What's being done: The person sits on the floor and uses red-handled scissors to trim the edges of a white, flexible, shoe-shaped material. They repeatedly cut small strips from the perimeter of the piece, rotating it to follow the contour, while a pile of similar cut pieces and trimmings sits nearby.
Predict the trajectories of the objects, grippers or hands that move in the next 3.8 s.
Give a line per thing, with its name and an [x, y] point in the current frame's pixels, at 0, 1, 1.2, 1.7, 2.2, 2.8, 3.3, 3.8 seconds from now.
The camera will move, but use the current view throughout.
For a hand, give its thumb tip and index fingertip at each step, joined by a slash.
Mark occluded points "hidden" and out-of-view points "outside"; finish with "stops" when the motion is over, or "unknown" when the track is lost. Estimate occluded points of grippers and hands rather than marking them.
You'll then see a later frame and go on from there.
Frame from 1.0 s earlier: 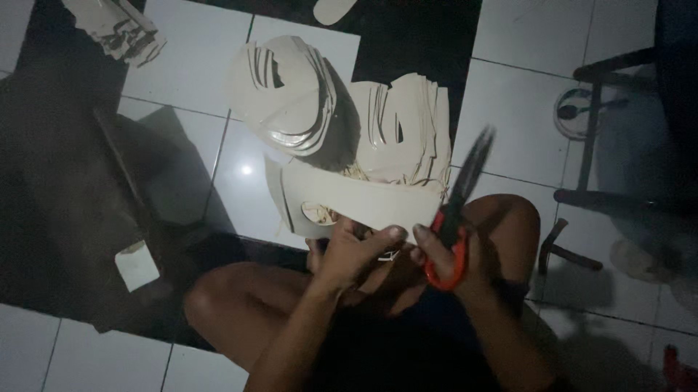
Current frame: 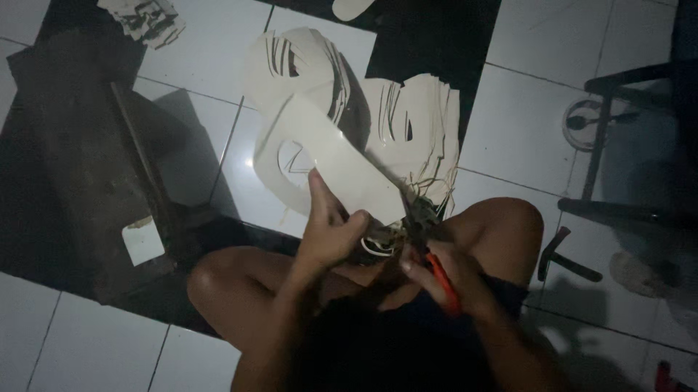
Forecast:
red-handled scissors: [423, 242] [416, 264] [419, 263] [413, 261] [412, 266] [424, 271] [433, 270] [422, 283]
white shoe-shaped material piece: [329, 161] [345, 145] [344, 144] [344, 149] [339, 159] [345, 172] [362, 188] [343, 188]
left hand: [367, 209]/[341, 159] [380, 221]/[355, 163] [382, 219]/[359, 160] [379, 205]/[361, 162] [367, 190]/[348, 157] [378, 202]/[361, 163] [388, 224]/[361, 182] [339, 183]/[351, 174]
right hand: [406, 266]/[407, 264] [410, 279]/[409, 295] [411, 279]/[412, 297] [400, 275]/[405, 297] [401, 280]/[407, 303] [401, 273]/[396, 287] [412, 270]/[405, 273] [389, 276]/[381, 269]

